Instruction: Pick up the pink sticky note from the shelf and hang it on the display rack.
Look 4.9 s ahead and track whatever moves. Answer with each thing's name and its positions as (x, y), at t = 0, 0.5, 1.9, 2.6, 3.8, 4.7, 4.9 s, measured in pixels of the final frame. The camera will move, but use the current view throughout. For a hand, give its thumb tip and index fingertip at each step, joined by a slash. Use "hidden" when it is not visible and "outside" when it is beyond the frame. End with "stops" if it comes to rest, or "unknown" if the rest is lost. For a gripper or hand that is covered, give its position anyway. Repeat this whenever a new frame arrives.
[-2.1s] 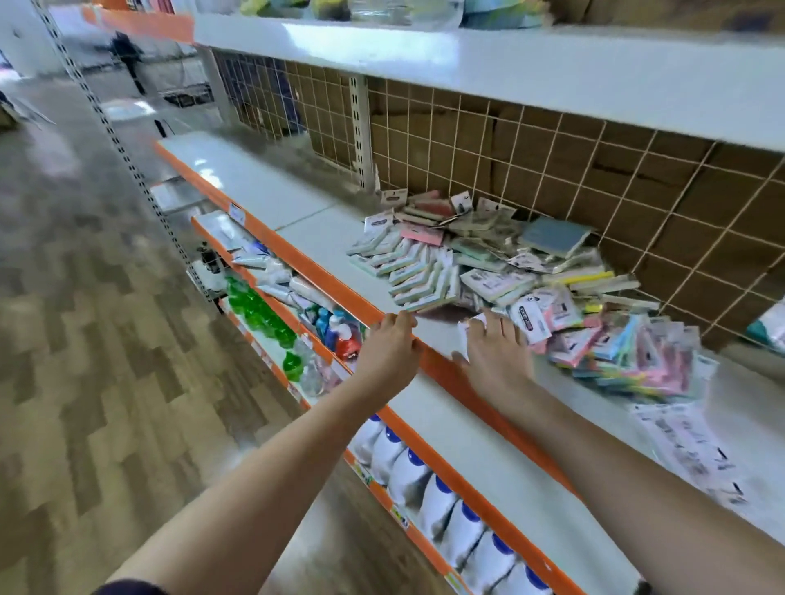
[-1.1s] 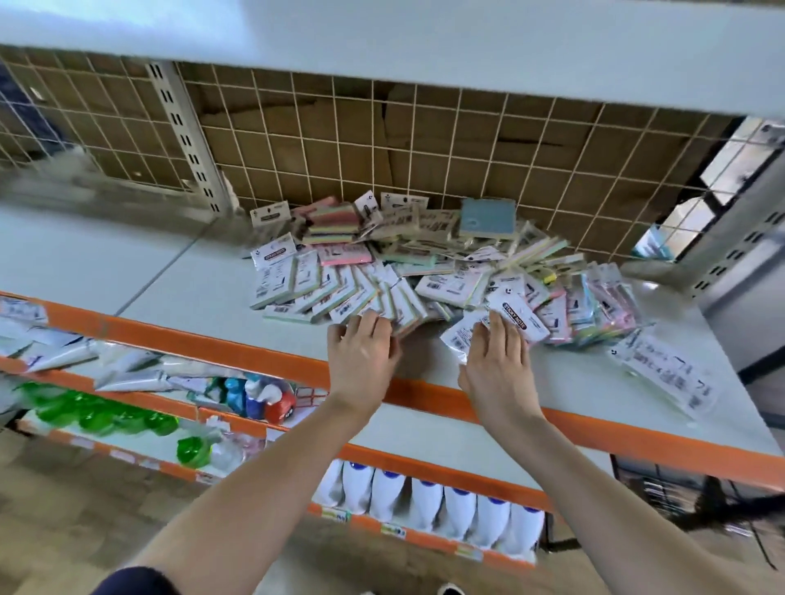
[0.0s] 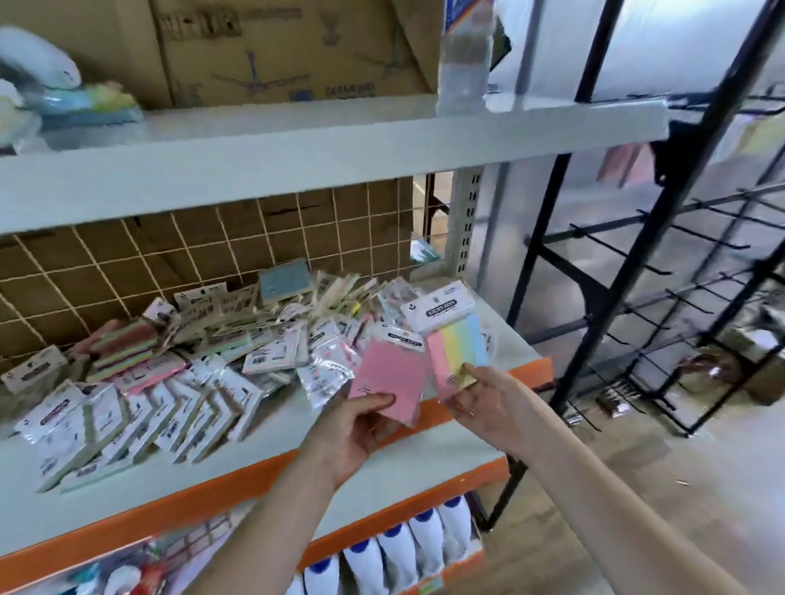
pink sticky note pack: (390, 374) (643, 376) outside outside (784, 155) outside (762, 155)
rainbow striped sticky note pack: (451, 341) (688, 373) outside outside (738, 134) stops
left hand: (396, 403)/(392, 375) (642, 343)/(663, 358) outside outside outside/(781, 142) outside outside/(753, 138)
right hand: (457, 368)/(450, 364) (708, 380)/(676, 386) outside outside outside/(768, 123) (783, 107)/(756, 130) (761, 113)/(731, 133)

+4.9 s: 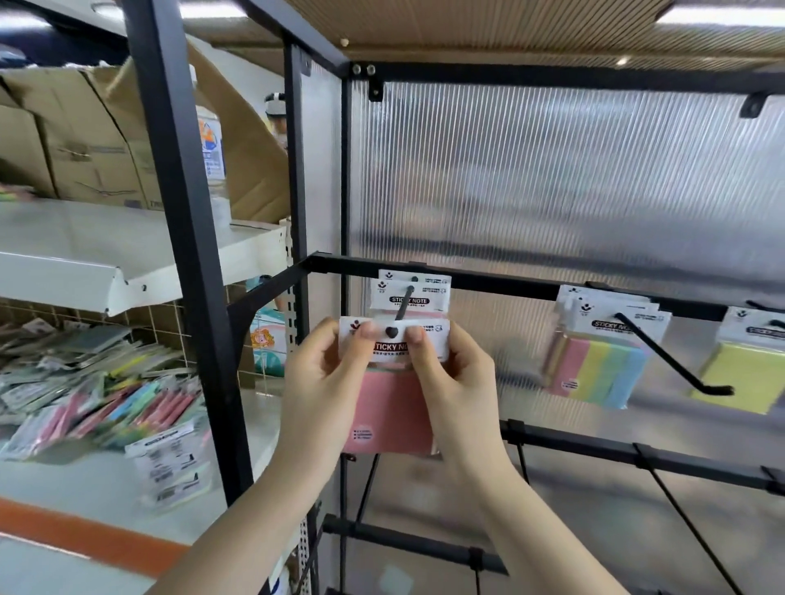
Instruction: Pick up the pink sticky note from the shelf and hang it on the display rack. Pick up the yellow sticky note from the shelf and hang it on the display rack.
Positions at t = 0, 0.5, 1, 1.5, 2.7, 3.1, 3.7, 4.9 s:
pink sticky note pack: (392, 390) (413, 331) stops
yellow sticky note pack: (174, 478) (174, 478) (174, 478) (174, 478) (174, 478) (176, 470) (174, 448) outside
yellow sticky note pack: (164, 453) (164, 453) (164, 453) (164, 453) (164, 453) (165, 454) (165, 483) outside
left hand: (375, 324)/(371, 358) (369, 318)/(363, 321) (379, 417)/(384, 411) (306, 562)/(329, 545) (73, 492)/(96, 474) (118, 474)/(136, 445) (125, 472)/(126, 468) (109, 581)/(121, 583)
right hand: (411, 326)/(403, 343) (441, 336)/(457, 336) (450, 425)/(441, 434) (369, 528)/(364, 533) (132, 485)/(181, 454) (150, 487)/(197, 450) (170, 451)/(162, 486) (168, 567)/(189, 573)

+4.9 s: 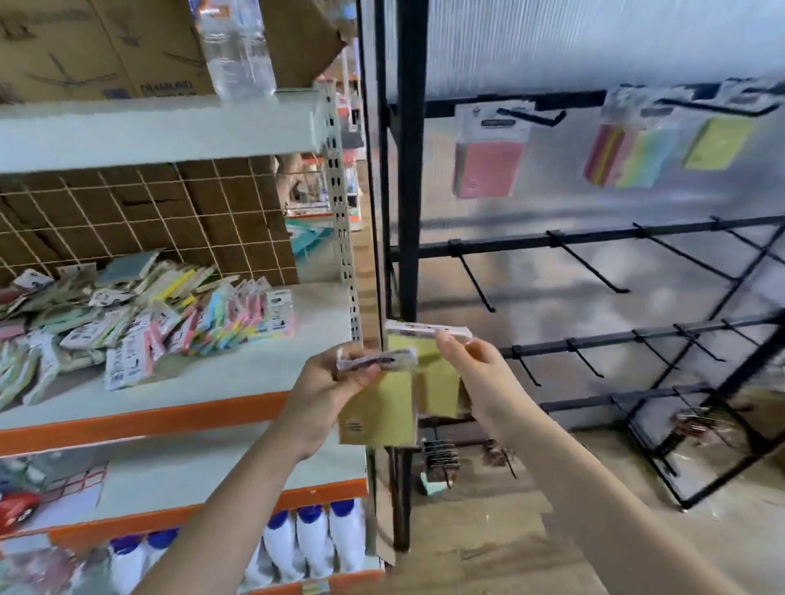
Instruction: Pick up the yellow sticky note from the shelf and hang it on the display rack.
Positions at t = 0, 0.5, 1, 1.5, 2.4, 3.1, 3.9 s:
yellow sticky note pack: (432, 369) (772, 357) outside outside outside (770, 136) outside
yellow sticky note pack: (377, 399) (655, 373) (769, 247) outside outside (747, 156) outside
left hand: (375, 368)/(383, 367) (679, 338)/(660, 327) (779, 202)/(776, 201) outside outside (744, 126)/(754, 123) outside
right hand: (433, 332)/(427, 347) outside outside outside outside outside outside

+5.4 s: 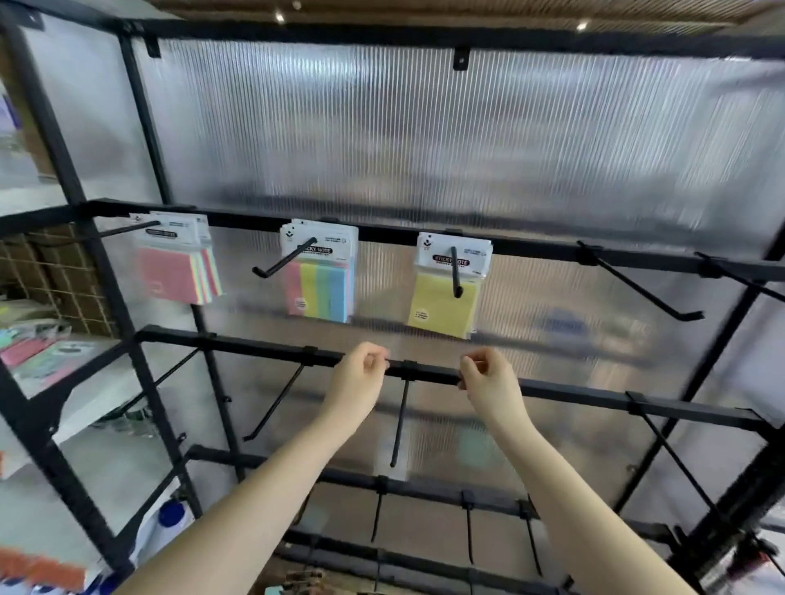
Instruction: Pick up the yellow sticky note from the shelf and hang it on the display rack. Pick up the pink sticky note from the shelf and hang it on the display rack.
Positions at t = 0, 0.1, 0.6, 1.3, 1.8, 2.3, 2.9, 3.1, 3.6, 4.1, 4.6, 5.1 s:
left hand: (379, 354)/(389, 356) (362, 371)/(376, 370) (155, 404)/(173, 398) outside outside outside outside outside outside outside outside outside
right hand: (464, 354)/(462, 358) (442, 360)/(441, 366) (205, 381)/(209, 384) outside outside outside outside outside outside outside outside outside

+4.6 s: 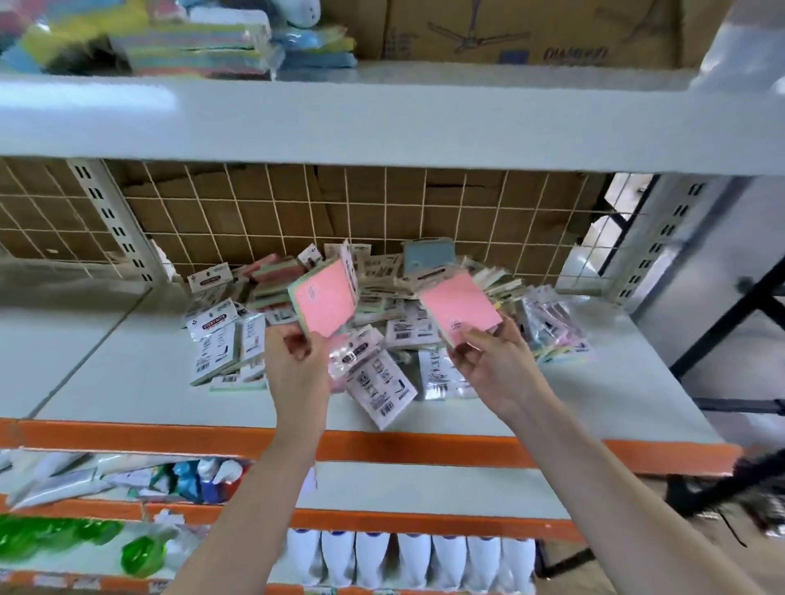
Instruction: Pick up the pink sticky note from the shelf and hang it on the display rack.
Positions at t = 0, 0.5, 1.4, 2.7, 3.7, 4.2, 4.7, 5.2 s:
pink sticky note pack: (326, 294) (623, 390) outside outside outside outside stops
pink sticky note pack: (456, 303) (667, 381) outside outside outside outside outside outside
left hand: (316, 334)/(310, 334) (653, 437)/(622, 397) outside outside outside outside outside outside
right hand: (455, 333)/(471, 305) (690, 398)/(681, 386) outside outside outside outside outside outside

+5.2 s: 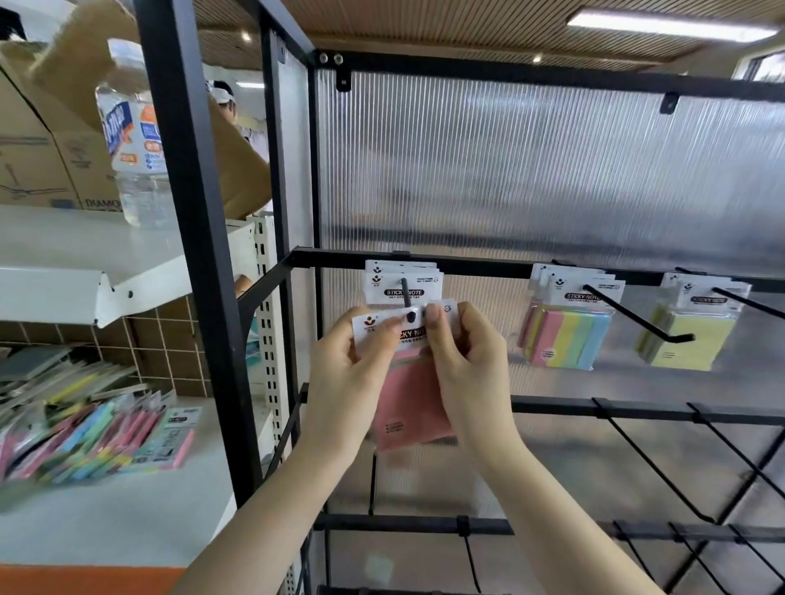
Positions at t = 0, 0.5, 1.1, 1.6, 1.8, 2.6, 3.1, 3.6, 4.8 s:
pink sticky note pack: (411, 380) (402, 324) stops
left hand: (402, 316)/(404, 315) (366, 317)/(352, 315) (350, 472)/(368, 449) outside outside outside outside outside outside
right hand: (431, 305)/(447, 346) (438, 328)/(446, 333) (422, 448)/(416, 460) outside outside outside outside outside outside

